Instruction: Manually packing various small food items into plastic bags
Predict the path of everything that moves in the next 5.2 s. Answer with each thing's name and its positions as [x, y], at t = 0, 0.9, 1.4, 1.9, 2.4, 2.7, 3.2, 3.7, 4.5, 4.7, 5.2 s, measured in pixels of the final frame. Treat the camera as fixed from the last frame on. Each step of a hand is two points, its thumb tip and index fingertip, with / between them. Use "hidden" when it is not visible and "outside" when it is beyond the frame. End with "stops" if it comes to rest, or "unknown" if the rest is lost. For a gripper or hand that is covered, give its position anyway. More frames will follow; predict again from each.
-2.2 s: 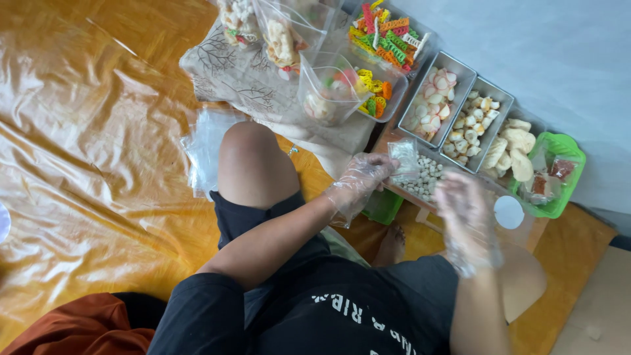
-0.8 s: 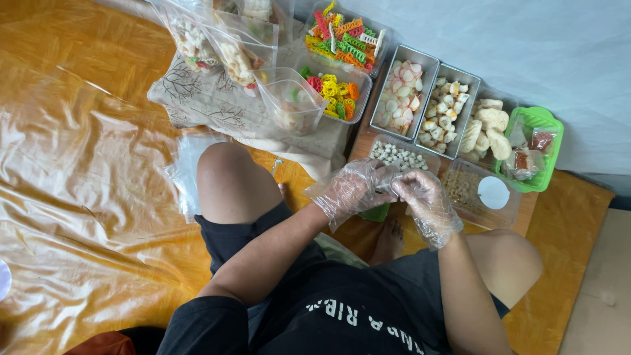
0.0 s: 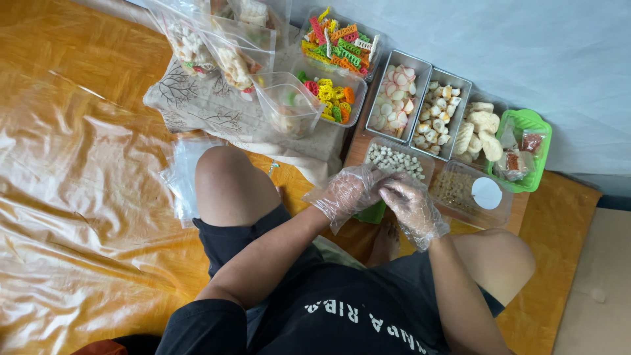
small clear plastic bag: [381, 179] [378, 182] [374, 188] [382, 192] [386, 189] [387, 190] [385, 190] [387, 191] [386, 190] [384, 185] [384, 180]
clear zip pouch of mixed crackers: [291, 106] [291, 106] [291, 106] [296, 106] [287, 138] [255, 143] [278, 94] [285, 111] [300, 110] stops
left hand: [387, 192]/[383, 180] [385, 190]/[377, 181] [368, 186]/[369, 165] [284, 113]/[278, 111] [156, 100]/[168, 74] [135, 77]/[141, 48] [221, 55]/[212, 60] [278, 108]/[267, 110] [310, 141]/[293, 98] [368, 196]/[363, 144] [390, 196]/[386, 181]
right hand: [378, 188]/[379, 186] [376, 190]/[377, 190] [383, 187]/[385, 187] [390, 191]/[395, 191] [398, 193]/[395, 190] [398, 192]/[396, 190] [396, 192]/[394, 190] [396, 189]/[398, 193] [394, 187]/[397, 189] [389, 186]/[392, 186] [383, 190]/[386, 185]

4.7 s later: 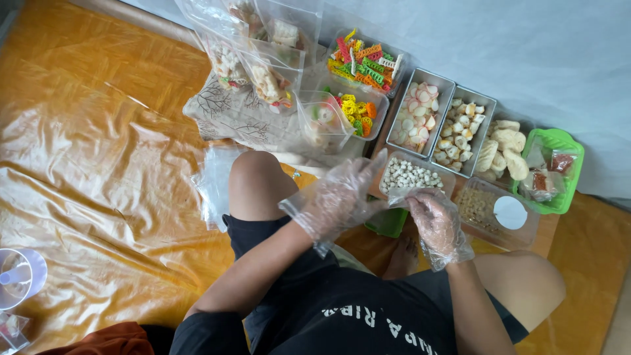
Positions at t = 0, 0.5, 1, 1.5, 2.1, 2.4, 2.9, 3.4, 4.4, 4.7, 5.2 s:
small clear plastic bag: [402, 197] [403, 192] [408, 186] [412, 178] [411, 177] [414, 179] stops
left hand: [385, 207]/[383, 156] [408, 209]/[405, 193] [408, 197]/[404, 177] [411, 191]/[407, 174] [415, 194]/[405, 172] [412, 193]/[408, 173] [414, 194]/[413, 175] [416, 192]/[413, 175] stops
right hand: [408, 198]/[411, 198] [401, 202]/[405, 197] [430, 188]/[428, 180] [405, 183]/[417, 175] [424, 181]/[429, 176] [433, 178]/[434, 174] [430, 171]/[433, 168] [429, 178]/[430, 172] [429, 186]/[427, 171] [429, 187]/[429, 169] [437, 186]/[432, 171]

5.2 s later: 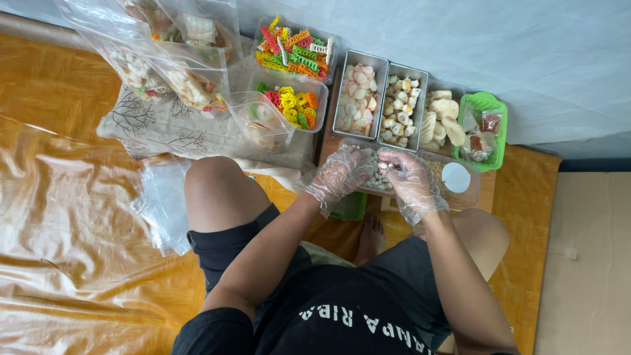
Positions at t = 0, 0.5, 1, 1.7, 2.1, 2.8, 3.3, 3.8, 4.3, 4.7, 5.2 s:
right hand: [387, 168]/[381, 154] [387, 165]/[381, 154] [366, 175]/[374, 166] [382, 161]/[383, 152] [374, 158]/[376, 149] [381, 166]/[377, 150] [382, 166]/[372, 155] [380, 165]/[372, 153] [379, 170]/[382, 159] [368, 174]/[372, 167] [380, 169]/[381, 158]

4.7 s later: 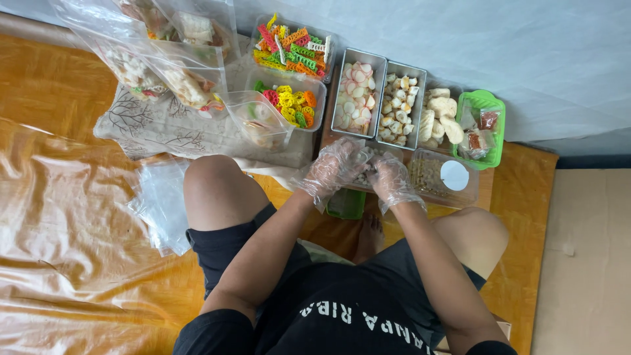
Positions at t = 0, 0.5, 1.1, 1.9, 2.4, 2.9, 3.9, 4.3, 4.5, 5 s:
small clear plastic bag: [361, 158] [360, 159] [363, 160] [365, 161] [368, 162] [372, 159] [371, 158] [374, 164] [374, 164] [367, 162]
left hand: [368, 166]/[359, 153] [369, 168]/[361, 156] [370, 172]/[365, 155] [371, 171]/[366, 157] [374, 171]/[369, 156] [378, 169]/[374, 145] [382, 169]/[377, 149] [374, 155]/[373, 147] [369, 153]/[369, 149] [379, 172]/[370, 154]
right hand: [369, 173]/[373, 166] [381, 168]/[381, 157] [375, 167]/[375, 154] [378, 169]/[373, 154] [368, 167]/[370, 164] [384, 161]/[384, 154] [381, 161]/[383, 156] [388, 159]/[388, 153] [388, 160]/[392, 149] [371, 163]/[376, 159]

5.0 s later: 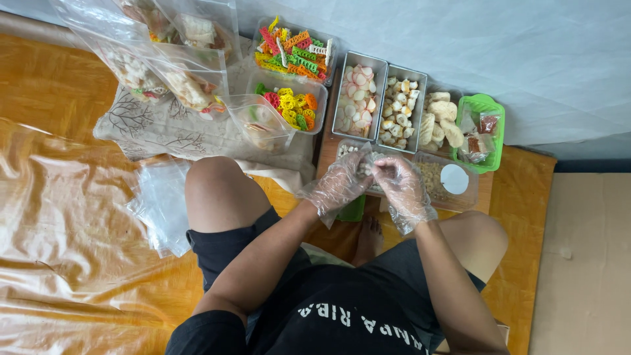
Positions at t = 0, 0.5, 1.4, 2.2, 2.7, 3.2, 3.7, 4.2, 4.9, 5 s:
left hand: [378, 177]/[370, 158] [369, 161]/[365, 149] [372, 171]/[365, 159] [370, 175]/[365, 165] [369, 172]/[367, 165] [368, 173]/[365, 164] [374, 174]/[373, 160] stops

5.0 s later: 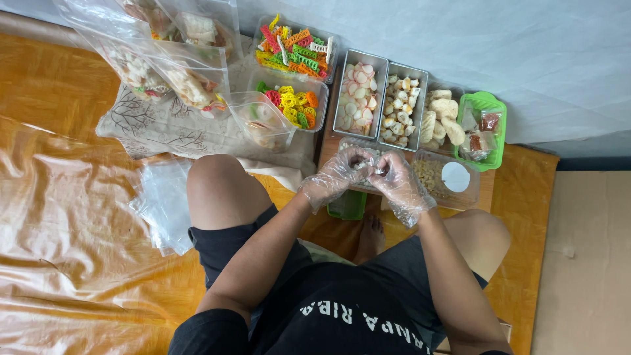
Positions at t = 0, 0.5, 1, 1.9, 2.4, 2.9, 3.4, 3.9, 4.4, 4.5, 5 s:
small clear plastic bag: [365, 165] [365, 164] [367, 162] [368, 164] [371, 157] [368, 160] [367, 160] [368, 163] [365, 158] [358, 147] [239, 108]
left hand: [377, 168]/[375, 157] [377, 167]/[374, 156] [374, 166]/[371, 156] [366, 152]/[366, 151] [375, 159]/[372, 149] [371, 159]/[371, 151] [372, 160]/[370, 151] [366, 157]/[365, 154] [359, 148]/[359, 144] [347, 137]/[351, 137] [349, 160]/[350, 159]
right hand: [371, 175]/[381, 167] [369, 175]/[375, 164] [372, 171]/[379, 166] [375, 162]/[378, 159] [378, 162]/[386, 152] [370, 166]/[377, 158] [369, 168]/[369, 161] [374, 167]/[378, 164] [374, 159]/[378, 157] [371, 152]/[374, 149] [254, 112]/[262, 102]

